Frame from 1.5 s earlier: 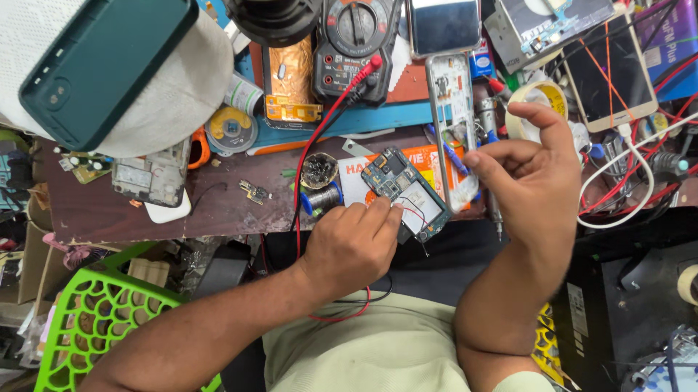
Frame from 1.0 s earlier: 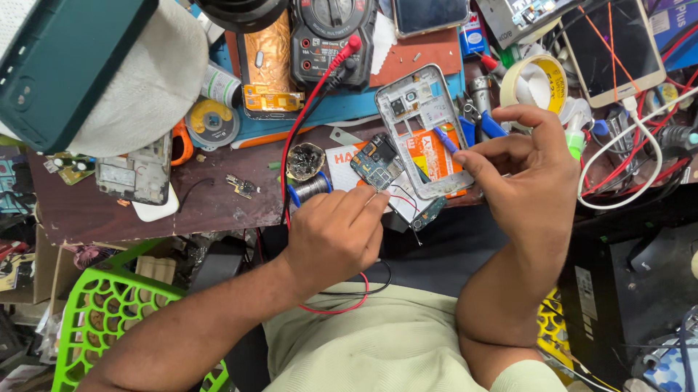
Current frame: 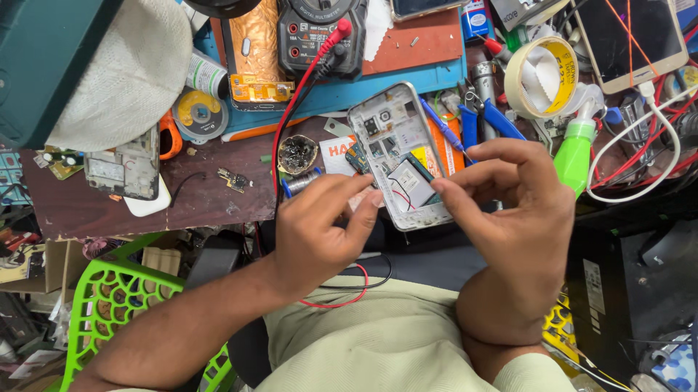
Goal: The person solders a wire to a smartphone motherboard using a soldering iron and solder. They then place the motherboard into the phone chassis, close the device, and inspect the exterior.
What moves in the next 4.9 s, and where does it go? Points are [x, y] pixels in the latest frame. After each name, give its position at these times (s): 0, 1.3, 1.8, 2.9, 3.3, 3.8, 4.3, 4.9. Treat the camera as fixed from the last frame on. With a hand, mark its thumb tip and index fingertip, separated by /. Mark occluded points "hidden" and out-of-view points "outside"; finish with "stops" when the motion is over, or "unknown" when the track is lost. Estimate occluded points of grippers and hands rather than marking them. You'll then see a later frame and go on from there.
silver and white phone chassis frame: [402, 156] [376, 176] [383, 186] [385, 197] stops
left hand: [373, 198]/[365, 178] [368, 196]/[356, 140] [335, 204]/[357, 147] [372, 232]/[379, 168] [364, 229]/[378, 172] [358, 209]/[379, 159] [355, 203]/[377, 158] [365, 199]/[375, 153]
right hand: [441, 187]/[479, 150] [457, 122]/[446, 124] [438, 159]/[447, 158] [408, 166]/[417, 161] [409, 164]/[416, 150] [411, 177]/[408, 158] [408, 176]/[406, 162] [401, 170]/[400, 152]

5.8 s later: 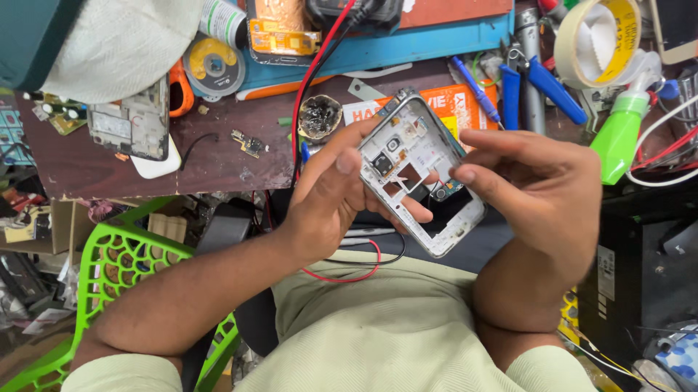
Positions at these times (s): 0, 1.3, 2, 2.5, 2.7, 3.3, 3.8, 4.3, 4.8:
silver and white phone chassis frame: [421, 174] [318, 141] [340, 145] [340, 147] [345, 153] [385, 175] [393, 177] stops
phone motherboard with black and grey backing plate: [442, 180] [442, 180] [437, 134] [540, 117] [562, 117] [552, 150] [534, 139] [560, 122] [566, 128]
left hand: [339, 156]/[396, 115] [242, 219]/[244, 49] [269, 214]/[284, 51] [266, 217]/[286, 53] [280, 217]/[296, 62] [345, 235]/[349, 94] [373, 250]/[361, 94] [377, 260]/[369, 101] [374, 257]/[370, 102]
right hand: [463, 173]/[471, 135] [464, 173]/[471, 143] [433, 184]/[466, 139] [550, 150]/[534, 107] [593, 148]/[524, 120] [535, 228]/[576, 151] [529, 221]/[563, 138] [577, 197]/[575, 94] [553, 214]/[586, 121]

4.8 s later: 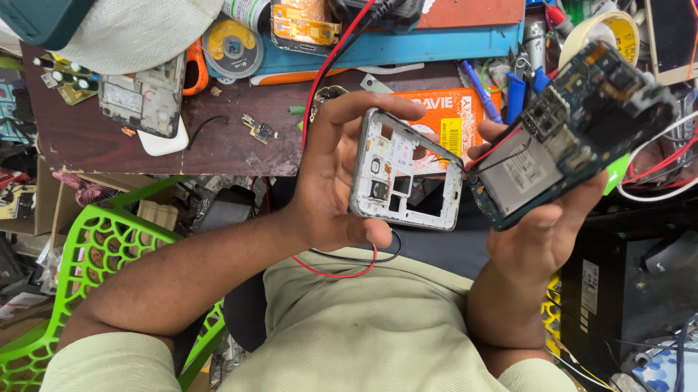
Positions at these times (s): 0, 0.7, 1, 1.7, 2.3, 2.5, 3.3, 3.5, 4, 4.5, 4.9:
silver and white phone chassis frame: [405, 172] [381, 176] [407, 180] [412, 181] [412, 182] [413, 184] [415, 171] [440, 163] [450, 162] [452, 166] [448, 161]
phone motherboard with black and grey backing plate: [567, 135] [433, 185] [425, 182] [424, 182] [424, 184] [423, 186] [423, 172] [446, 163] [454, 162] [455, 166] [451, 161]
left hand: [379, 244]/[382, 97] [386, 254]/[389, 105] [385, 256]/[393, 107] [380, 261]/[395, 113] [388, 260]/[389, 124] [380, 261]/[389, 122] [373, 221]/[391, 104] [400, 190]/[399, 101] [393, 156]/[418, 123] [383, 154]/[398, 105] [378, 152]/[389, 102]
right hand: [550, 217]/[585, 132] [421, 233]/[446, 188] [417, 237]/[436, 188] [422, 239]/[426, 191] [421, 232]/[423, 193] [423, 236]/[425, 196] [408, 234]/[418, 186] [431, 217]/[442, 173] [443, 217]/[447, 177] [544, 187]/[559, 110] [492, 173]/[503, 138]

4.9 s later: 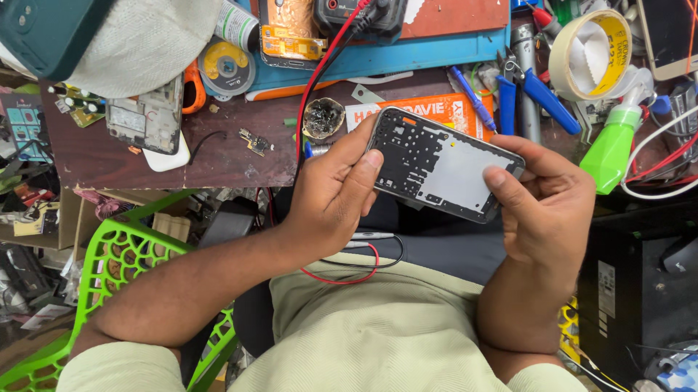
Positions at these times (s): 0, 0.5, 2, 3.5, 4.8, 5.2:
silver and white phone chassis frame: [445, 166] [448, 178] [413, 177] [429, 188] [424, 204] [433, 203]
phone motherboard with black and grey backing plate: [447, 166] [448, 178] [413, 177] [429, 184] [426, 201] [447, 202]
left hand: [374, 160]/[384, 110] [390, 163]/[404, 141] [415, 212]/[401, 176] [394, 195]/[405, 179] [393, 211]/[401, 197] [397, 223]/[394, 217]
right hand: [491, 176]/[502, 140] [491, 179]/[505, 146] [455, 173]/[453, 157] [451, 186]/[466, 167] [452, 196]/[449, 189] [482, 190]/[487, 191]

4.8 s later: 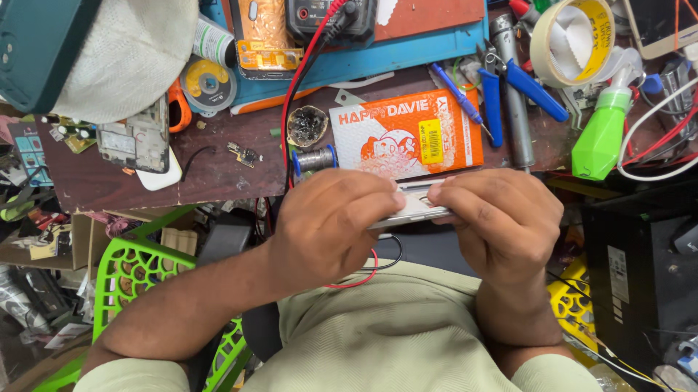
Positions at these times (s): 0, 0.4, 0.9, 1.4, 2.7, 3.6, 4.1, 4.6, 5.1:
silver and white phone chassis frame: [414, 204] [419, 203] [405, 205] [412, 184] [394, 157] [393, 198] [422, 154] [402, 129] [387, 125]
phone motherboard with black and grey backing plate: [417, 200] [431, 202] [418, 206] [425, 184] [392, 157] [395, 199] [426, 154] [406, 129] [387, 125]
blue precision screwdriver: [458, 95] [458, 95] [458, 95] [458, 95] [458, 95] [458, 95] [452, 76] [457, 126] [464, 186]
left hand: [384, 212]/[389, 198] [388, 224]/[383, 219] [386, 224]/[385, 214] [388, 214]/[392, 215] [359, 166]/[385, 140] [401, 236]/[385, 145] [405, 186]/[424, 123] [418, 170]/[415, 111] [442, 210]/[453, 156]
right hand: [443, 194]/[439, 187] [470, 186]/[476, 186] [459, 209]/[483, 208] [481, 173]/[450, 163] [385, 240]/[394, 216] [521, 123]/[531, 120] [449, 93]/[456, 66] [445, 106]/[448, 96] [514, 158]/[515, 118]

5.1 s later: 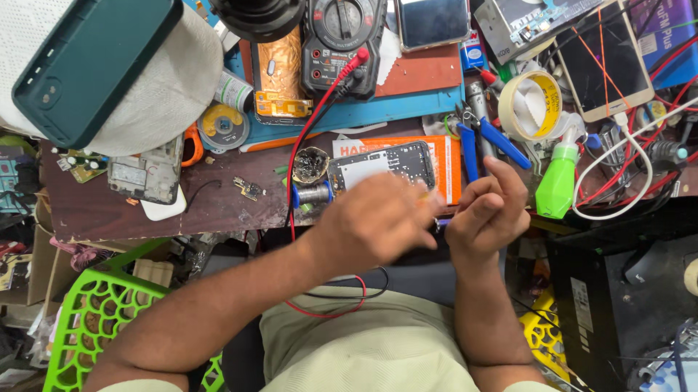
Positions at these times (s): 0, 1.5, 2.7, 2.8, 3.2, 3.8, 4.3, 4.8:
blue precision screwdriver: [447, 222] [469, 89] [449, 175] [439, 176] [435, 166] [416, 69] [450, 184] [576, 186]
left hand: [427, 243]/[437, 195] [392, 181]/[392, 164] [393, 169]/[390, 155] [391, 170]/[390, 158] [389, 180]/[388, 173] [388, 180]/[389, 172] [388, 191]/[399, 168] [393, 193]/[399, 182]
right hand: [489, 198]/[487, 163] [460, 86]/[505, 81] [417, 164]/[427, 143] [402, 171]/[408, 161] [411, 156]/[416, 151] [399, 62]/[404, 62] [416, 181]/[417, 177] [647, 177]/[592, 173]

